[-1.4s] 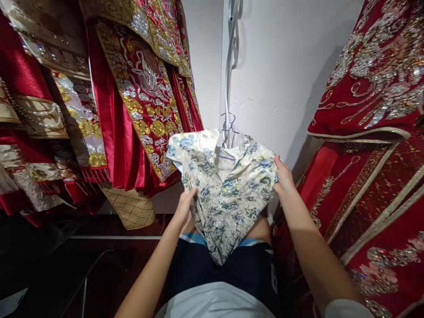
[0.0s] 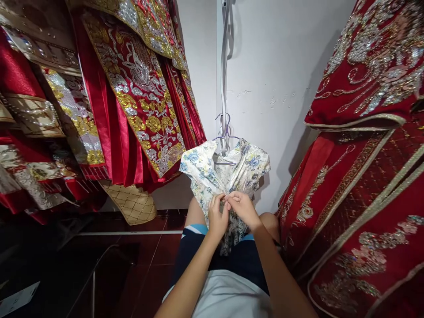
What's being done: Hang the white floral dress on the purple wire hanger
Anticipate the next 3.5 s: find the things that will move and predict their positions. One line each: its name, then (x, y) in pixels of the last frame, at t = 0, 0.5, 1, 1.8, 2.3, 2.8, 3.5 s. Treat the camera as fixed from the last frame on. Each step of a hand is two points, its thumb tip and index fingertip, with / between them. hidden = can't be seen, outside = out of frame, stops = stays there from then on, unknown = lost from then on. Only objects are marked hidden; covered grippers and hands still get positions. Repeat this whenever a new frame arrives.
white floral dress: (225, 182) (224, 186) (224, 190) (226, 187) (236, 203) (237, 216) (215, 196)
left hand: (226, 201)/(227, 197) (228, 210)/(225, 217) (225, 151)/(227, 151) (196, 188)/(196, 190) (231, 191)/(234, 194) (226, 217)/(223, 217) (187, 180)/(186, 186)
right hand: (225, 199)/(226, 204) (228, 146)/(229, 150) (227, 151)/(229, 155) (226, 191)/(228, 197) (226, 199)/(224, 197) (241, 186)/(235, 187) (236, 166)/(232, 167)

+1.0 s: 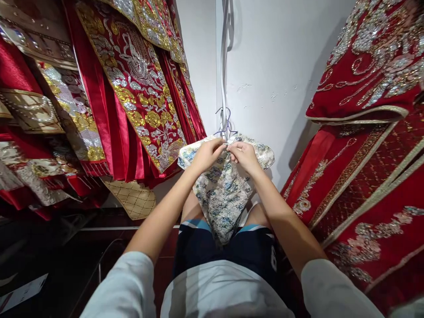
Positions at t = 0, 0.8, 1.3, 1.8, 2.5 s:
white floral dress: (225, 185) (227, 182) (237, 198) (238, 210) (216, 192)
left hand: (225, 147)/(228, 146) (196, 184)/(197, 185) (232, 185)/(235, 189) (227, 211)/(224, 211) (188, 176)/(187, 182)
right hand: (228, 146)/(229, 150) (226, 186)/(229, 192) (227, 194)/(224, 192) (242, 181)/(235, 182) (237, 162)/(233, 163)

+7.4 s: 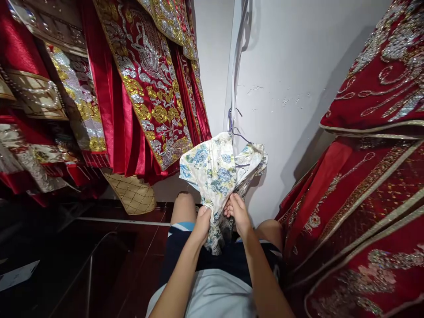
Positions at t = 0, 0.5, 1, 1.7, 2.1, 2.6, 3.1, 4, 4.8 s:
white floral dress: (221, 180) (220, 181) (222, 183) (228, 182) (227, 183) (227, 188) (219, 184) (231, 232) (222, 209)
left hand: (216, 204)/(217, 205) (213, 203)/(214, 200) (213, 203)/(213, 205) (232, 197)/(229, 202) (229, 205)/(226, 212) (233, 146)/(232, 149) unknown
right hand: (229, 193)/(228, 201) (227, 195)/(228, 200) (229, 195)/(230, 205) (230, 181)/(229, 185) (232, 140)/(231, 144) (233, 149)/(234, 153) (226, 184)/(227, 189) (224, 210)/(221, 201) (246, 175)/(244, 171)

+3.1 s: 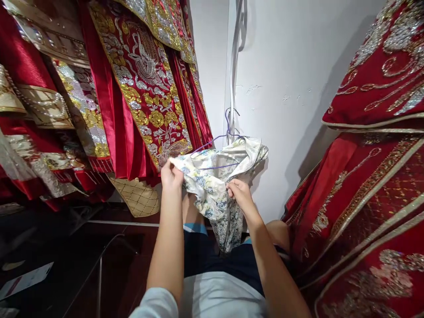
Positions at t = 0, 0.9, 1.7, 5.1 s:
white floral dress: (221, 185) (233, 234) (224, 210) (172, 223)
right hand: (227, 186)/(228, 190) (226, 212)/(222, 202) (247, 175)/(245, 171) (237, 173)/(230, 175)

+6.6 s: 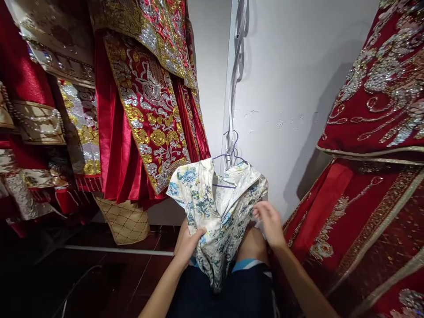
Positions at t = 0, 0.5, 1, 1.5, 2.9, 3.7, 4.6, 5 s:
white floral dress: (219, 214) (219, 216) (224, 207) (226, 206) (233, 210) (238, 248) (226, 222) (225, 218)
purple wire hanger: (225, 169) (225, 169) (225, 169) (225, 169) (225, 169) (225, 169) (245, 167) (241, 167)
left hand: (205, 228)/(201, 220) (206, 226)/(202, 224) (226, 235)/(226, 239) (221, 247)/(224, 248) (200, 203)/(201, 204) (229, 248)/(228, 249) (205, 187)/(200, 193) (215, 168)/(219, 163)
right hand: (255, 205)/(254, 209) (221, 222)/(225, 232) (226, 228)/(229, 236) (233, 166)/(233, 171) (240, 214)/(242, 222) (240, 227)/(239, 216) (255, 184)/(266, 190) (250, 187)/(253, 188)

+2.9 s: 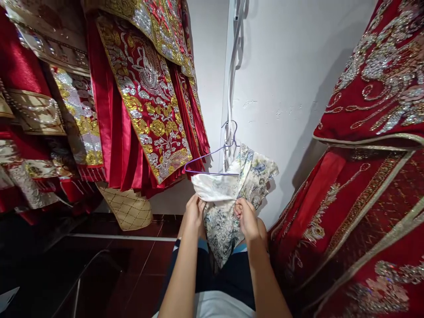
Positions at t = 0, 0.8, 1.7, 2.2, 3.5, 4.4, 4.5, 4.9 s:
white floral dress: (231, 196) (235, 229) (224, 207) (223, 204) (233, 198) (226, 195) (225, 195) (220, 193)
purple wire hanger: (225, 157) (225, 157) (242, 154) (239, 155) (236, 157) hidden hidden hidden
left hand: (199, 190)/(200, 192) (227, 229)/(226, 230) (205, 175)/(200, 181) (213, 157)/(218, 152) (187, 164)/(191, 168) unknown
right hand: (237, 200)/(239, 207) (237, 210)/(236, 201) (252, 173)/(262, 177) (247, 175)/(250, 176) (289, 154)/(278, 160) (221, 241)/(220, 202) (237, 221)/(233, 201) (243, 207)/(236, 209)

